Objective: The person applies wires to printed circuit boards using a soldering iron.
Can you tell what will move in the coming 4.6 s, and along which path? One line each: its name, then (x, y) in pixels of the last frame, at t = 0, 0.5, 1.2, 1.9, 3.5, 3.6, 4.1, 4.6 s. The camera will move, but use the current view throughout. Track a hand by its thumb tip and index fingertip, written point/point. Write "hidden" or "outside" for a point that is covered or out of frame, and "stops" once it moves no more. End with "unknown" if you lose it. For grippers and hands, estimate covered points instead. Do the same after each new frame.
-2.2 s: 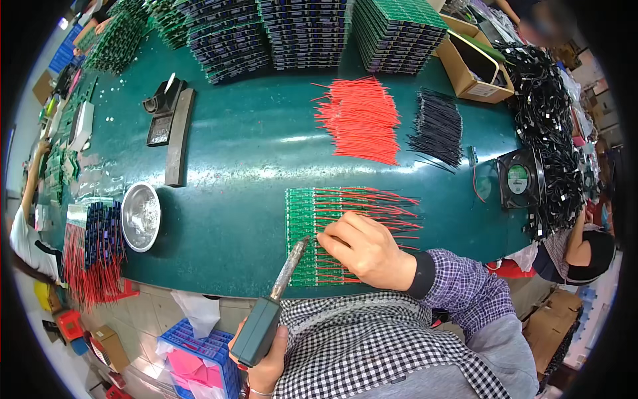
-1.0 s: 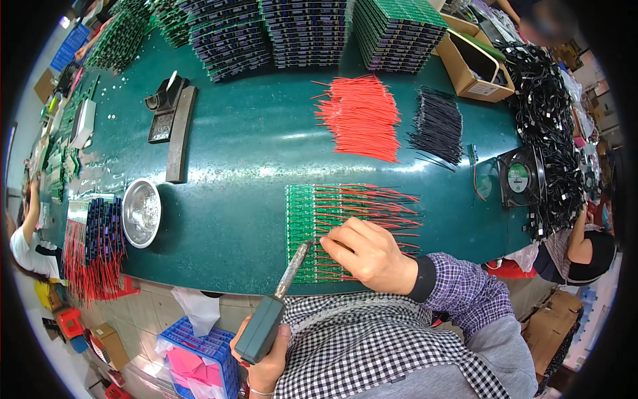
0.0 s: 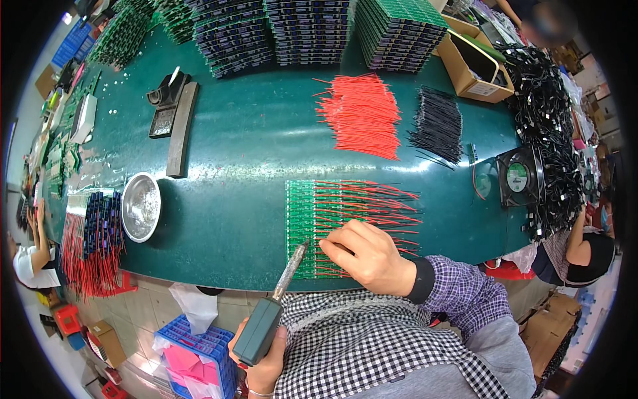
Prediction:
dark green soldering gun: (265, 314) (268, 313) (264, 317) (269, 317) (246, 306) stops
left hand: (281, 331)/(269, 324) (282, 331)/(273, 325) (281, 334)/(269, 327) (283, 335)/(273, 328) (265, 321)/(250, 302) (264, 320)/(250, 301) (262, 323)/(243, 307) (265, 321)/(248, 305)
right hand: (338, 260)/(326, 243) (338, 260)/(327, 244) (338, 261)/(328, 247) (338, 263)/(326, 248) (427, 158)/(425, 150) (425, 156)/(425, 150) (434, 156)/(431, 147) (429, 174)/(428, 168)

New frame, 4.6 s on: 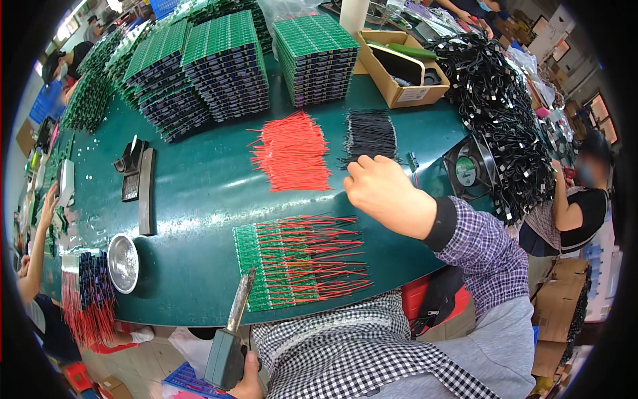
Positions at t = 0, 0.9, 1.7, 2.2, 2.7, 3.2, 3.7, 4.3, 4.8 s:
dark green soldering gun: (227, 343) (236, 352) (250, 357) (251, 358) (246, 360) stops
small bunch of thin black wires: (347, 170) (273, 283) (276, 290) (276, 290) stops
left hand: (246, 352)/(229, 340) (255, 364)/(232, 353) (264, 369)/(255, 365) (265, 370)/(255, 366) (262, 370)/(251, 367) (262, 372)/(252, 368) (264, 373)/(254, 370) (266, 374)/(256, 370) (265, 376)/(247, 367)
right hand: (367, 195)/(364, 190) (294, 291)/(281, 280) (298, 300)/(283, 289) (298, 302)/(285, 290) (297, 301)/(284, 290) (297, 303)/(282, 293) stops

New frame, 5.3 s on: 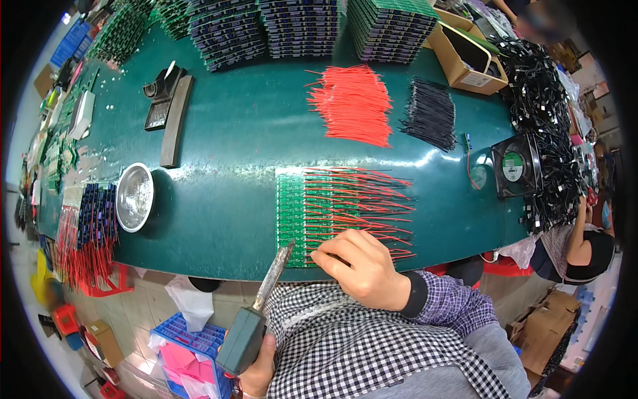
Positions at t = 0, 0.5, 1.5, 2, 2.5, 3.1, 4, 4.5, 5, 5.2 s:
dark green soldering gun: (248, 322) (274, 244) (265, 169) (213, 142) (224, 270) (241, 224) (291, 154) (285, 157) (274, 146) (276, 147)
small bunch of thin black wires: (312, 255) (332, 261) hidden hidden (359, 239) (350, 239) hidden hidden hidden hidden
left hand: (269, 337)/(250, 320) (301, 277)/(279, 254) (308, 228)/(309, 196) (323, 225)/(328, 190) (272, 276)/(241, 261) (291, 257)/(297, 237) (321, 222)/(322, 202) (307, 229)/(303, 211) (299, 229)/(294, 214) (296, 228)/(291, 214)
right hand: (330, 268)/(319, 254) (347, 277)/(341, 263) (344, 273)/(344, 259) (358, 249)/(361, 240) (366, 253)/(365, 241) (363, 236)/(367, 226) (370, 230)/(376, 223) (370, 232)/(376, 226) (397, 240)/(403, 232) (369, 257)/(369, 247)

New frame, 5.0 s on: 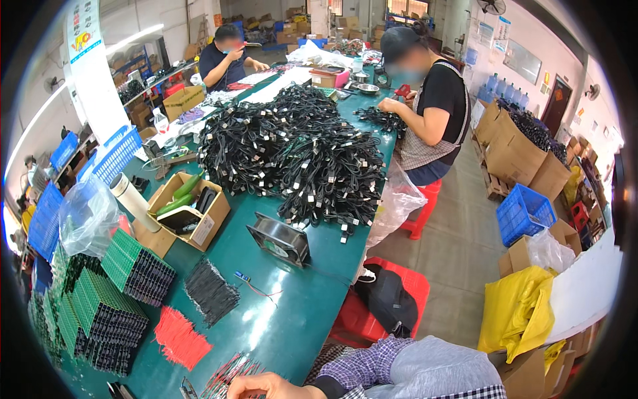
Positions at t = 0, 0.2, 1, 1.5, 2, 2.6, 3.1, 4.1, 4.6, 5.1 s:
dark green soldering gun: (187, 389) (189, 388) (199, 385) outside outside outside (204, 383) outside outside outside

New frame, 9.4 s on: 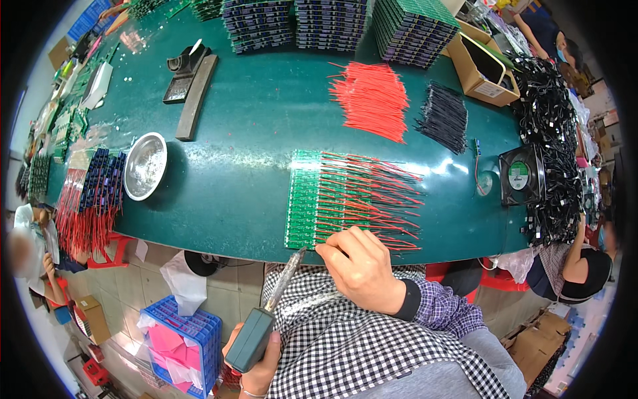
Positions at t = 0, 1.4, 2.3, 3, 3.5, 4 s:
dark green soldering gun: (258, 321) (127, 268) (151, 252) (159, 238) (163, 229) (166, 229)
green circuit board panel with wires: (327, 200) (328, 203) (337, 218) (349, 215) (345, 214) (344, 215)
left hand: (277, 335)/(265, 329) (152, 267)/(144, 263) (179, 255)/(166, 250) (186, 243)/(173, 238) (193, 238)/(180, 233) (195, 238)/(179, 231)
right hand: (331, 259)/(324, 247) (325, 170)/(324, 150) (344, 192)/(343, 165) (375, 193)/(365, 176) (376, 195)/(365, 177) (372, 190)/(362, 176)

